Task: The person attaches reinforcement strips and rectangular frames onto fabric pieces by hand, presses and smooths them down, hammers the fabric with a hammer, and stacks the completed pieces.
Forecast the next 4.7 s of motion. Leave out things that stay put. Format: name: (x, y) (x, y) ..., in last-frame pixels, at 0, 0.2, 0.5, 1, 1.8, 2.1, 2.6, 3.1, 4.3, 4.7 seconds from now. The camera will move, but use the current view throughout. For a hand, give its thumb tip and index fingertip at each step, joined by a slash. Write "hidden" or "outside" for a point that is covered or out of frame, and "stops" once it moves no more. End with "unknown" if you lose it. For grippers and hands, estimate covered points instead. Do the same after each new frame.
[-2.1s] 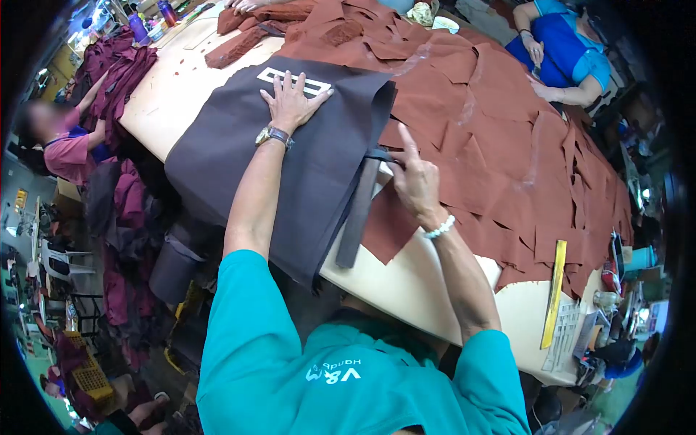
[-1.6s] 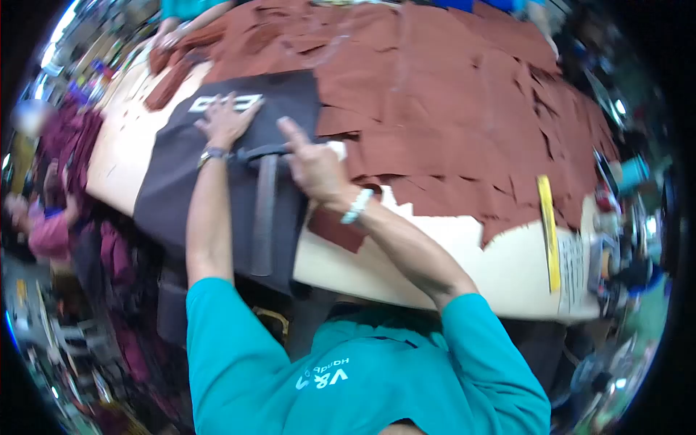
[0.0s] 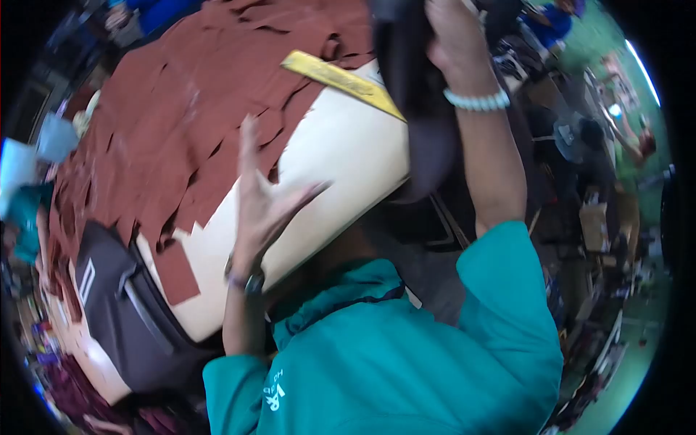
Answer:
yellow template strip: (346, 83) (346, 83) (346, 83) (346, 83) (337, 78) (325, 68) (278, 224) (299, 233) (278, 212) (277, 211)
dark gray fabric piece: (413, 98) (273, 76) (263, 157) (281, 224) (293, 234) (297, 238) (305, 243) stops
left hand: (310, 180)/(247, 120) (225, 101)/(200, 71) (197, 263)/(198, 245) (297, 244)/(268, 213) unknown

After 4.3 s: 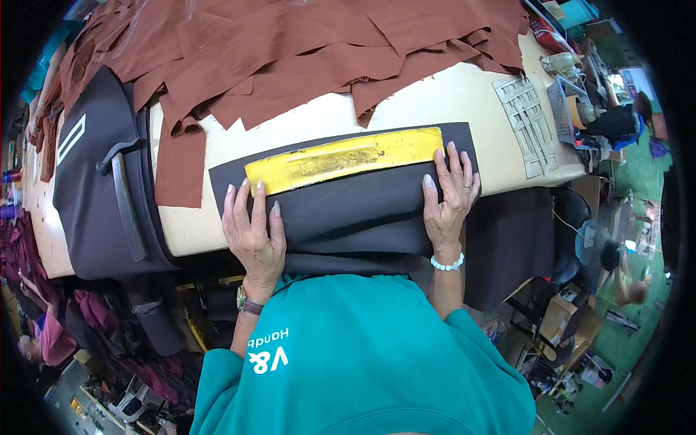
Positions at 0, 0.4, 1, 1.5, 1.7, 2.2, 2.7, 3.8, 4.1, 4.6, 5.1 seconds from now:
yellow template strip: (344, 158) (343, 155) (334, 156) (330, 155) (333, 155) (346, 152) (346, 152) (337, 153) (332, 154) (351, 151) (358, 150)
left hand: (274, 208)/(262, 185) (273, 207)/(260, 181) (270, 208)/(262, 181) (272, 209)/(261, 180) (271, 209)/(259, 180) (269, 209)/(260, 179) (272, 208)/(262, 179) (306, 204)/(306, 170) (306, 204)/(306, 170) (307, 195)/(306, 166) (314, 191)/(308, 169)

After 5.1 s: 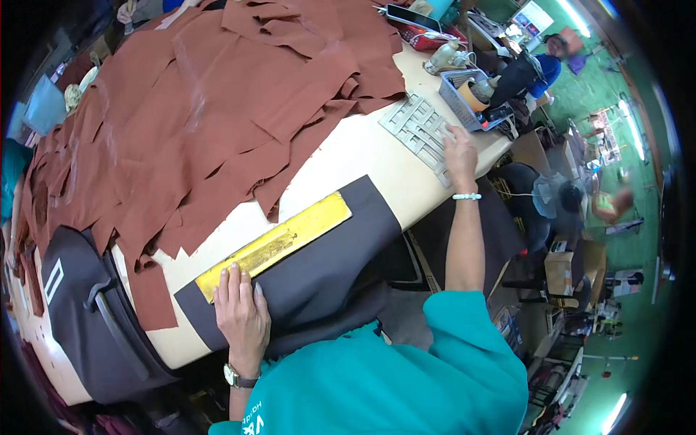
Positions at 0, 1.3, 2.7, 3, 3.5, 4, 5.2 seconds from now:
yellow template strip: (275, 245) (265, 251) (260, 253) (263, 251) (263, 251) (263, 251) (312, 146)
dark gray fabric piece: (308, 277) (308, 277) (308, 277) (308, 277) (308, 277) (308, 277) (296, 285)
white rectangular frame: (455, 158) (282, 280) (283, 275) (283, 274) (288, 272) (289, 268) (291, 277)
left hand: (256, 289)/(244, 273) (220, 286)/(202, 246) (241, 299)/(214, 253) (244, 306)/(248, 291) (239, 320)/(252, 297) (259, 325)/(257, 301) (217, 315)/(199, 302)
right hand: (449, 136)/(449, 130) (328, 244)/(330, 209) (330, 248)/(339, 217) (327, 255)/(322, 247) (288, 297)/(285, 258) (278, 310)/(262, 288) (343, 166)/(356, 138)

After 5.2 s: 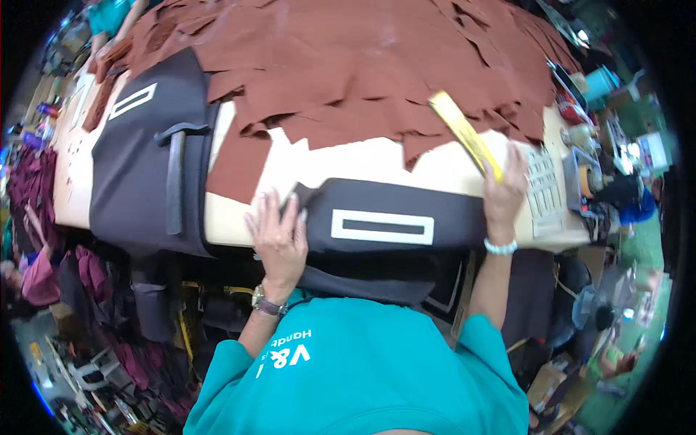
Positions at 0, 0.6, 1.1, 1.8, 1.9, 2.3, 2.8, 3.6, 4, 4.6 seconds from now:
metal hammer: (175, 172) (175, 172) hidden hidden hidden hidden hidden (193, 127) (198, 151) (170, 176)
yellow template strip: (468, 135) (483, 150) stops
dark gray fabric piece: (381, 237) (153, 282) (123, 178) (141, 183) (140, 185) (131, 181) (149, 176) (151, 164) stops
white rectangular frame: (382, 227) (177, 258) (118, 99) (128, 99) (126, 101) (122, 114) (133, 109) stops
left hand: (300, 217)/(290, 196) (96, 287)/(94, 280) (73, 114)/(65, 112) (134, 219)/(124, 213) (132, 224)/(127, 216) (132, 231)/(103, 227) (159, 232)/(151, 214) (156, 102)/(141, 94) (156, 101)/(141, 94) (155, 106)/(143, 94)
right hand: (486, 165)/(507, 151) (263, 178)/(263, 142) (169, 68)/(174, 38) (179, 68)/(181, 42) (178, 70)/(179, 44) (185, 74)/(187, 48) (188, 75)/(193, 49) (201, 126)/(200, 119) (226, 98)/(226, 93) (232, 141)/(229, 108)

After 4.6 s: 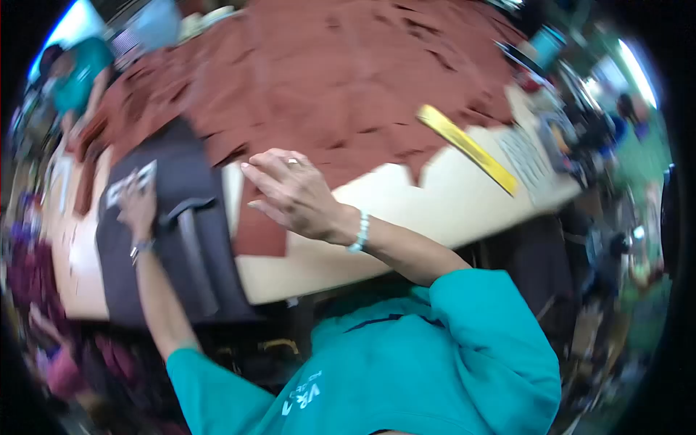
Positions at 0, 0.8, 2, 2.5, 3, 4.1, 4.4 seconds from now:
dark gray fabric piece: hidden (530, 265) (465, 122) (429, 185) (419, 216) (402, 234) (401, 235)
left hand: (151, 181)/(134, 171) (230, 171)/(200, 142) (436, 79)/(434, 66) (398, 277)/(401, 267) (411, 253)/(394, 222) (447, 240)/(450, 204) (436, 246)/(436, 225)
right hand: (264, 199)/(255, 168) (543, 296)/(544, 298) (546, 26)/(540, 15) (505, 198)/(502, 177) (504, 247)/(506, 237) (475, 151)/(482, 136) (490, 142)/(497, 125)

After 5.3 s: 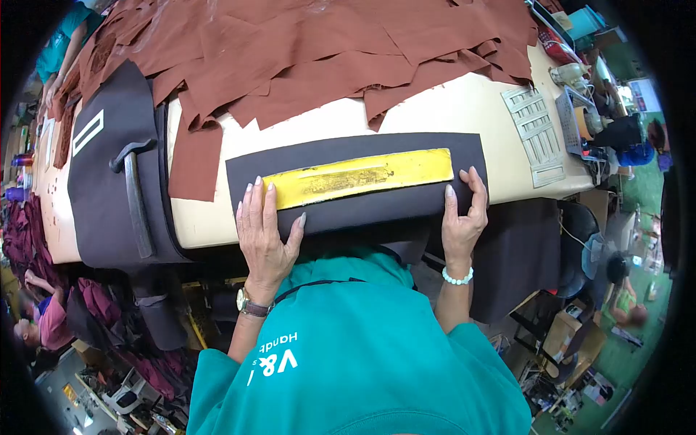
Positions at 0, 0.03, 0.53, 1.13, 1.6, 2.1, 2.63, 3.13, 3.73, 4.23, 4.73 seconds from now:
yellow template strip: (358, 177) (358, 179) (353, 185) (355, 165) (354, 162) (355, 161) (356, 161) (357, 161) (356, 161) (354, 160) (363, 159)
left hand: (298, 217)/(271, 185) (297, 219)/(271, 187) (289, 225)/(261, 198) (294, 212)/(274, 184) stops
right hand: (450, 188)/(471, 168) (450, 189)/(470, 170) (441, 194)/(452, 173) (427, 190)/(445, 164) stops

